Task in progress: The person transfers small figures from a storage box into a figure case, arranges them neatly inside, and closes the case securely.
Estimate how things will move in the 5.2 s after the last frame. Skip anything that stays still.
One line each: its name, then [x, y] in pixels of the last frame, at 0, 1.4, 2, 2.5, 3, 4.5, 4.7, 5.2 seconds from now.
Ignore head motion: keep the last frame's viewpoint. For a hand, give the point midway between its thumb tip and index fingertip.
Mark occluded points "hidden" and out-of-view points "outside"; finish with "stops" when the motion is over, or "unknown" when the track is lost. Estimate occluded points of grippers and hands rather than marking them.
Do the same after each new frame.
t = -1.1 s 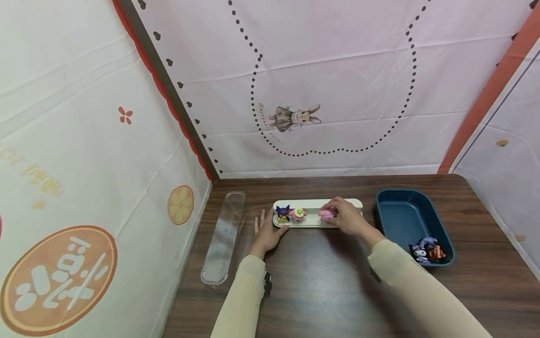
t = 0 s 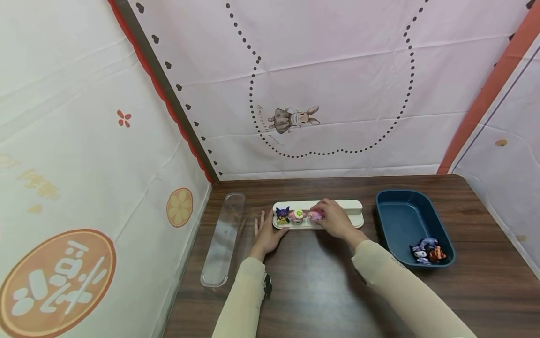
right hand: [309, 217] [308, 218] [312, 216] [323, 216] [340, 217] [413, 244] [415, 247] [416, 252]

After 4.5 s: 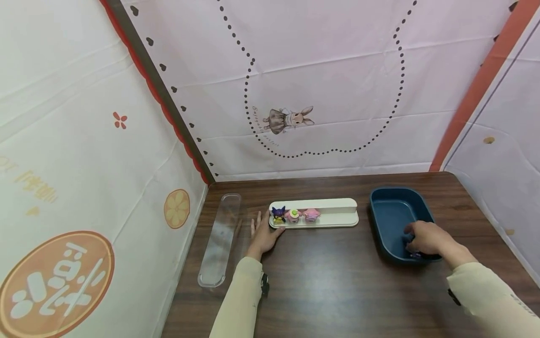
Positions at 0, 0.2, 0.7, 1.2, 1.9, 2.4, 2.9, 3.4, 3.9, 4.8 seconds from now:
black-eared purple toy figure: [408, 240] [408, 240] [408, 244] [404, 247] [400, 238] [401, 234] [398, 228] [392, 219] [386, 216] [361, 216]
right hand: [405, 240] [407, 243] [407, 248] [402, 247] [397, 238] [397, 236] [393, 230] [389, 222] [379, 218] [356, 219]

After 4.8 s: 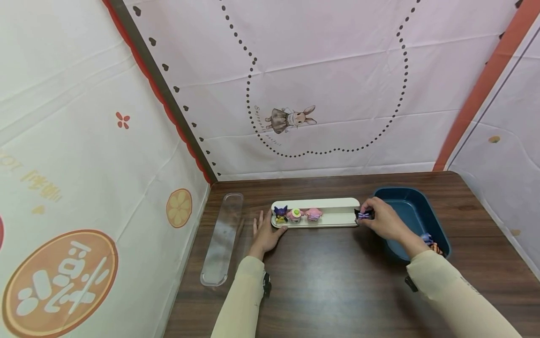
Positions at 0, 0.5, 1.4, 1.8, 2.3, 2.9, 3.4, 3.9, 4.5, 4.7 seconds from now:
black-eared purple toy figure: [364, 216] [351, 215] [332, 215] stops
right hand: [358, 219] [347, 217] [327, 217] [324, 216] [324, 215] [328, 214] [338, 214] [356, 218] [392, 219] [405, 223]

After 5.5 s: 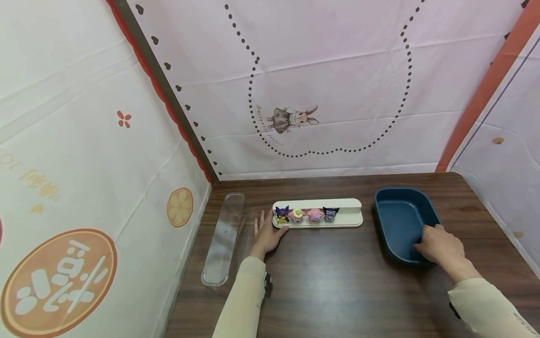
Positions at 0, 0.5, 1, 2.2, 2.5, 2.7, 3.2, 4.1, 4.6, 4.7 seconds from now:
blue toy figure: hidden hidden [417, 230] [413, 220] [411, 218] [409, 216] [399, 213] [369, 213] [359, 215] [357, 216]
right hand: [420, 242] [418, 242] [413, 231] [404, 220] [404, 219] [402, 218] [394, 214] [364, 214] [355, 215] [352, 216]

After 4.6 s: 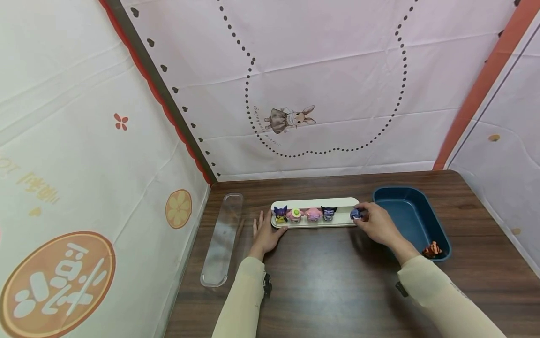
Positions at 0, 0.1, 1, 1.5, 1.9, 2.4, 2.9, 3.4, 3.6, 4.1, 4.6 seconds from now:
blue toy figure: [357, 214] [354, 215] [344, 215] [340, 215] stops
right hand: [353, 214] [350, 215] [340, 215] [336, 215] [337, 216] [342, 217] [348, 215] [367, 217] [376, 220] [397, 232] [406, 241]

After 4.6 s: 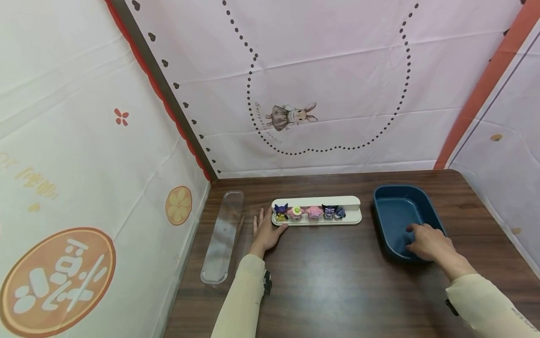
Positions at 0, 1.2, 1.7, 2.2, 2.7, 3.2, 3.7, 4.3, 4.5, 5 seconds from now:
orange tiger toy figure: hidden [411, 237] [408, 227] [403, 225] [399, 217] [382, 212] [371, 212] [358, 214] [357, 214] [352, 213]
right hand: [406, 240] [408, 235] [401, 226] [397, 222] [390, 217] [376, 213] [363, 212] [354, 213] [351, 213] [347, 212]

